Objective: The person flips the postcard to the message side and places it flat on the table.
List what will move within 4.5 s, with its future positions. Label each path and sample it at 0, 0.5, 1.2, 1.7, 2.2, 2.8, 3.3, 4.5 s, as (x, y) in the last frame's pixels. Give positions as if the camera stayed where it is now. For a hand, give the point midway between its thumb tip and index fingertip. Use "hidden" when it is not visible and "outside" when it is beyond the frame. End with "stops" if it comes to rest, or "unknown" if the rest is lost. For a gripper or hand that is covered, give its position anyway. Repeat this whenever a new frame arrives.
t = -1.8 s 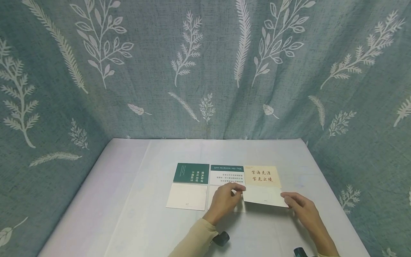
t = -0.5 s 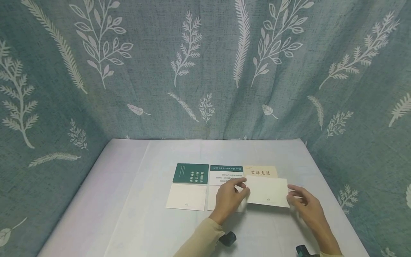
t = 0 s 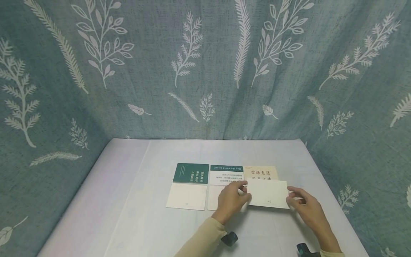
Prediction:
left hand: (242, 188) (243, 194) (243, 198) (241, 195) (226, 186) (197, 175) (181, 169) (173, 171)
right hand: (281, 191) (280, 195) (279, 198) (279, 197) (265, 185) (237, 178) (225, 169) (202, 174)

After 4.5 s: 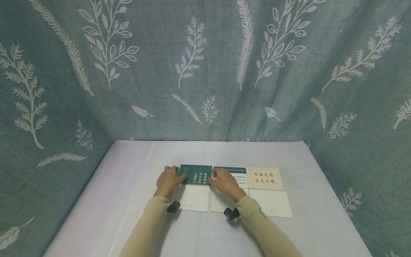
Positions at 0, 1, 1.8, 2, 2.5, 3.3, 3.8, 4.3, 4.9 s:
dark green postcard with white back: (195, 175) (195, 175) (196, 174) (197, 173) (198, 173) (203, 177) (207, 180) stops
left hand: (177, 172) (177, 171) (177, 171) (178, 169) (176, 169) (181, 176) (185, 179) (185, 180) (186, 183)
right hand: (205, 175) (204, 174) (206, 171) (208, 169) (210, 171) (215, 172) (219, 175) stops

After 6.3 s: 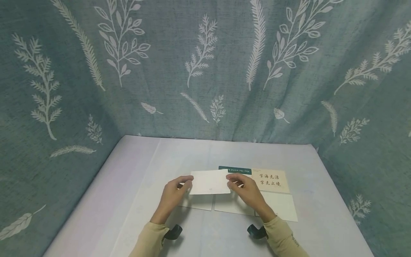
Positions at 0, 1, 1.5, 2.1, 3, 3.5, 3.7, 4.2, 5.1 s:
dark green postcard with white back: (210, 182) (206, 173) (205, 166) (203, 169) (202, 173) stops
left hand: (187, 179) (181, 168) (183, 161) (183, 167) (182, 170) (182, 171) (182, 171) (192, 170) (215, 177)
right hand: (222, 179) (219, 173) (217, 166) (213, 170) (211, 174) (212, 173) (214, 172) (230, 172) (246, 178)

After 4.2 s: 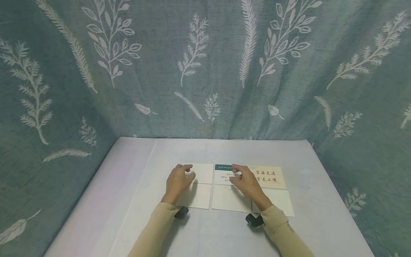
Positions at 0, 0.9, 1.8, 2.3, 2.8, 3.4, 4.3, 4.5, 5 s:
left hand: (188, 170) (211, 176) (211, 175) (212, 174) (212, 168) (208, 167) (207, 170) (207, 172) (207, 178)
right hand: (226, 171) (242, 175) (240, 177) (240, 176) (240, 176) (240, 172) (245, 169) (244, 169) (243, 179)

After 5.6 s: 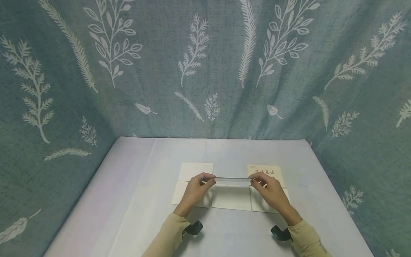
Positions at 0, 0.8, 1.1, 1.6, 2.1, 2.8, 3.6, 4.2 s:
white postcard with green stripe: (232, 179) (234, 179) (233, 179) (234, 175) (232, 168) (232, 168) (231, 172) (231, 174)
left hand: (209, 179) (210, 177) (210, 177) (209, 172) (208, 163) (210, 166) (209, 170) (209, 171)
right hand: (244, 179) (246, 177) (245, 177) (246, 172) (245, 167) (244, 168) (242, 171) (243, 172)

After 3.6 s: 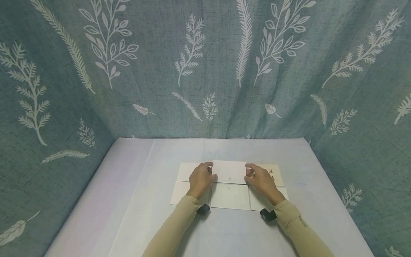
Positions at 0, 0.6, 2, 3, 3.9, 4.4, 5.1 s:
left hand: (208, 170) (208, 171) (214, 170) (238, 173) (243, 179) stops
right hand: (241, 170) (241, 171) (252, 170) (265, 171) (275, 174) (274, 175) (276, 170)

